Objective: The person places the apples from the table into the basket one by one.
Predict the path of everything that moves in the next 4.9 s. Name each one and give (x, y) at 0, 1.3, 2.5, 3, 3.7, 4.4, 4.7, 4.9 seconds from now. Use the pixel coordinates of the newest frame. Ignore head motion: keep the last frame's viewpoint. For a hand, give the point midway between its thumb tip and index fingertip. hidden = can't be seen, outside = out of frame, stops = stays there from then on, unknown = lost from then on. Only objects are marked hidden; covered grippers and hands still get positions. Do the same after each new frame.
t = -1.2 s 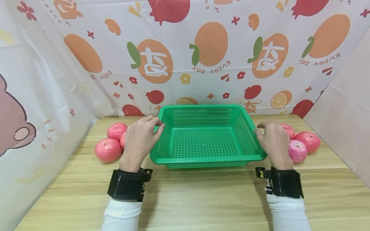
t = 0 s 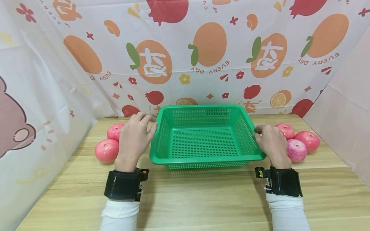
red apple: (131, 141) (131, 141) (133, 141) (136, 141) (138, 139) (139, 130) stops
left hand: (145, 123) (130, 131) (128, 137) (131, 139) (134, 137) (135, 128) stops

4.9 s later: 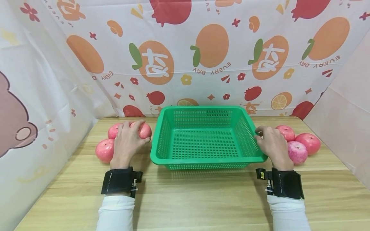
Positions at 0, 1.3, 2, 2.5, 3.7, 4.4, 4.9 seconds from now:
red apple: (141, 131) (157, 107) (169, 105) (173, 107) (176, 117) (178, 122) (179, 127)
left hand: (136, 130) (154, 106) (165, 104) (169, 106) (173, 116) (172, 121) (174, 124)

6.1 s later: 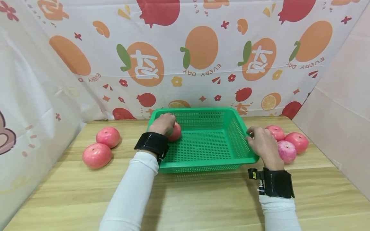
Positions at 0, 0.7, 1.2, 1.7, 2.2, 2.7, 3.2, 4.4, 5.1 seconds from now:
left hand: (161, 129) (161, 128) (162, 128) (160, 129) (162, 120) (158, 116) (150, 116) (133, 122) (121, 128)

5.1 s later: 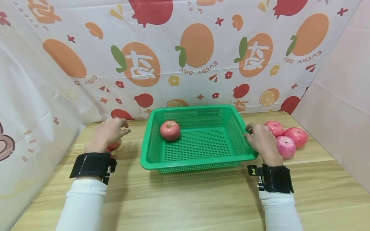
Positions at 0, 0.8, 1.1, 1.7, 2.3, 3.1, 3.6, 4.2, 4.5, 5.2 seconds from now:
red apple: (97, 158) (97, 158) (97, 158) (97, 158) (99, 158) (99, 158) (99, 158) (98, 156) (100, 151) (106, 140)
left hand: (118, 129) (104, 137) (101, 140) (97, 150) (96, 153) (97, 153) (98, 154) (96, 152) (98, 147) (103, 138)

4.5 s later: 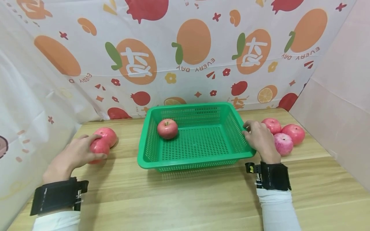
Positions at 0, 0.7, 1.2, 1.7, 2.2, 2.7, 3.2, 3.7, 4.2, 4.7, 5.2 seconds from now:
red apple: (96, 151) (102, 139) (105, 135) (110, 131) (115, 123) (120, 119) (130, 114) (137, 113) (145, 111) (151, 109) (157, 109)
left hand: (94, 147) (99, 137) (101, 134) (105, 130) (111, 122) (115, 118) (123, 114) (131, 112) (140, 111) (146, 109) (152, 111)

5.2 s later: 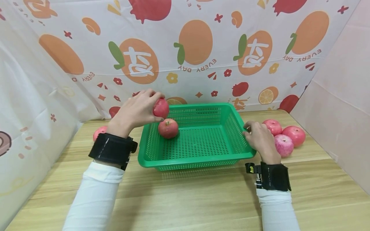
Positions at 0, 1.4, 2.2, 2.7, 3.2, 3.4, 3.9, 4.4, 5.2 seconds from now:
red apple: (158, 108) (177, 110) (182, 113) (184, 115) (185, 116) (185, 117) (185, 119) (187, 122) (188, 129)
left hand: (153, 110) (172, 112) (178, 113) (179, 114) (181, 117) (181, 118) (181, 119) (184, 123) (180, 126)

